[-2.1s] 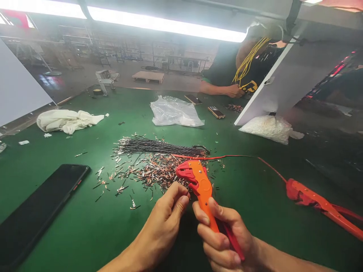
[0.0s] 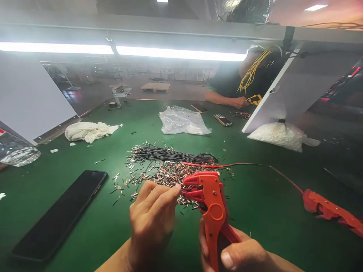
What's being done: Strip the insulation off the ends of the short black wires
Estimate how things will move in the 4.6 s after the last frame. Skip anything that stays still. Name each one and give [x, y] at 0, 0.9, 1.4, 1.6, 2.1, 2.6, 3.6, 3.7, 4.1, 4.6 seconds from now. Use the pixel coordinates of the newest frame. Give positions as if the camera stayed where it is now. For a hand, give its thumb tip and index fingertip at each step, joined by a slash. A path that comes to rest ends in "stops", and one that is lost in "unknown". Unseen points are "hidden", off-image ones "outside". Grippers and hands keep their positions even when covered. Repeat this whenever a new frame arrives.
orange and red wire stripper: [215, 209] [226, 187] [223, 192] [220, 190] [219, 205] [217, 220] [219, 218] [220, 216] [222, 214] [222, 217]
short black wire: [182, 187] [207, 219] hidden hidden hidden [184, 187] stops
left hand: [173, 192]/[182, 190] [197, 218]/[205, 225] [206, 244]/[218, 254] [212, 252]/[224, 267] [168, 196]/[175, 191] [180, 190]/[178, 191] [182, 187]/[176, 193] [183, 188]/[177, 194] [185, 189]/[179, 195] [183, 187]/[177, 196]
right hand: [227, 264]/[205, 254] [215, 217]/[211, 207] [233, 254]/[205, 216] [234, 253]/[203, 212] [219, 268]/[204, 233] outside/[202, 262] outside/[212, 261] [224, 269]/[216, 261] [223, 260]/[219, 254] outside/[216, 253]

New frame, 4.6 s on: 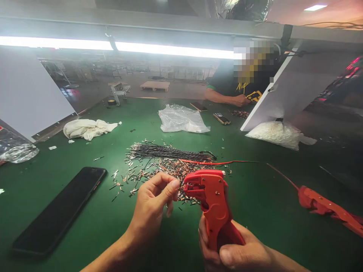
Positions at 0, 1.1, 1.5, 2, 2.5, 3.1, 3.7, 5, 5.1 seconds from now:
orange and red wire stripper: [218, 211] [220, 218] [224, 219] [223, 210] [220, 204] [217, 213] [217, 217] [221, 211] [220, 208]
short black wire: [181, 185] [183, 193] [183, 192] [180, 183] [180, 181] [181, 187] [181, 189] [184, 187] [183, 185]
left hand: [181, 182]/[175, 191] [184, 188]/[176, 197] [185, 189]/[178, 198] [182, 181]/[176, 186] [177, 182]/[173, 188] [181, 184]/[176, 193] stops
right hand: [230, 263]/[213, 245] [221, 266]/[217, 262] [219, 249]/[224, 259] [238, 248]/[212, 250] [228, 238]/[208, 237] [224, 257]/[208, 250] [220, 259]/[209, 257] [225, 246]/[214, 254] [224, 243]/[213, 251]

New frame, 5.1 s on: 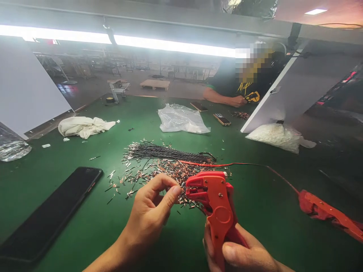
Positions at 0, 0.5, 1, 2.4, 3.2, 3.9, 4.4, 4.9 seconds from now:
orange and red wire stripper: [222, 215] [223, 216] [222, 219] [223, 206] [200, 221] stops
left hand: [183, 188]/[177, 198] [184, 191]/[178, 203] [186, 192]/[178, 203] [182, 189]/[174, 203] [180, 201]/[190, 202] [191, 216]/[202, 214] [197, 225]/[203, 216] [182, 208]/[191, 208]
right hand: [226, 254]/[214, 261] [227, 256]/[214, 259] [225, 260]/[214, 263] [244, 215]/[226, 257] [205, 237]/[204, 212] [214, 209]/[208, 211] [207, 212]/[205, 217] [197, 198]/[194, 204]

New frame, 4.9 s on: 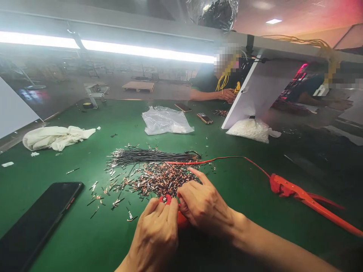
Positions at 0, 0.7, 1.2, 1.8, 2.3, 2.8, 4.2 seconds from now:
orange and red wire stripper: [182, 218] [182, 218] [182, 218] [182, 218] [186, 215] [194, 179] [185, 192]
left hand: [169, 209]/[178, 207] [168, 207]/[179, 217] [169, 211]/[178, 215] [165, 195]/[169, 198] [148, 180]/[149, 179] [138, 188]/[133, 178] [159, 190]/[161, 187]
right hand: [183, 197]/[181, 203] [185, 192]/[180, 195] [202, 170]/[198, 173] [193, 171]/[193, 175] [206, 247]/[202, 208] [214, 202]/[203, 200] [212, 237]/[176, 228]

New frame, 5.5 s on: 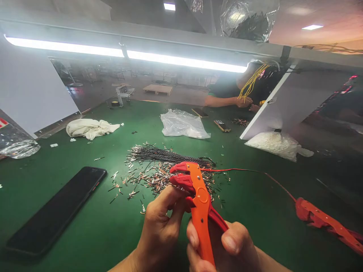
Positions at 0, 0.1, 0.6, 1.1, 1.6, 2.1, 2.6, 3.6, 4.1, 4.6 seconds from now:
orange and red wire stripper: [202, 196] [202, 196] [202, 197] [200, 190] [207, 179] [222, 171] [202, 184] [201, 174] [214, 164] [220, 159]
left hand: [189, 202]/[196, 191] [189, 201]/[198, 192] [189, 198]/[196, 191] [188, 196]/[194, 200] [173, 189]/[176, 191] [168, 178]/[168, 174] [167, 179]/[167, 177] [170, 182]/[168, 179] [168, 162]/[168, 161] unknown
right hand: [226, 246]/[197, 244] [225, 246]/[198, 245] [217, 228]/[207, 249] [210, 204]/[208, 241] [219, 202]/[198, 213] [232, 186]/[209, 191] [205, 202]/[203, 188] [203, 186]/[209, 173] [213, 176]/[218, 166] [218, 170]/[223, 165]

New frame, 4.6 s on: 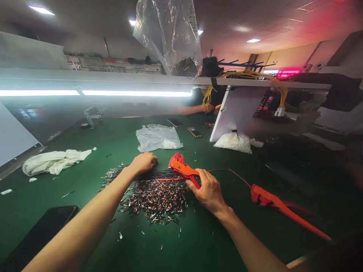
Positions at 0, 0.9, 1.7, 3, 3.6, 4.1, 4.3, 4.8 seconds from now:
orange and red wire stripper: [186, 171] [188, 170] [192, 167] [183, 184] [183, 184] [186, 186] [187, 185] [185, 178]
short black wire: hidden hidden [130, 143] hidden [176, 221] [184, 219] [180, 220] [170, 189]
right hand: [188, 180]/[194, 174] [189, 179]/[194, 173] [191, 177]/[196, 171] [190, 188]/[177, 203] [191, 191]/[175, 204] [193, 196]/[174, 200] [194, 198]/[175, 200] [193, 184]/[174, 193]

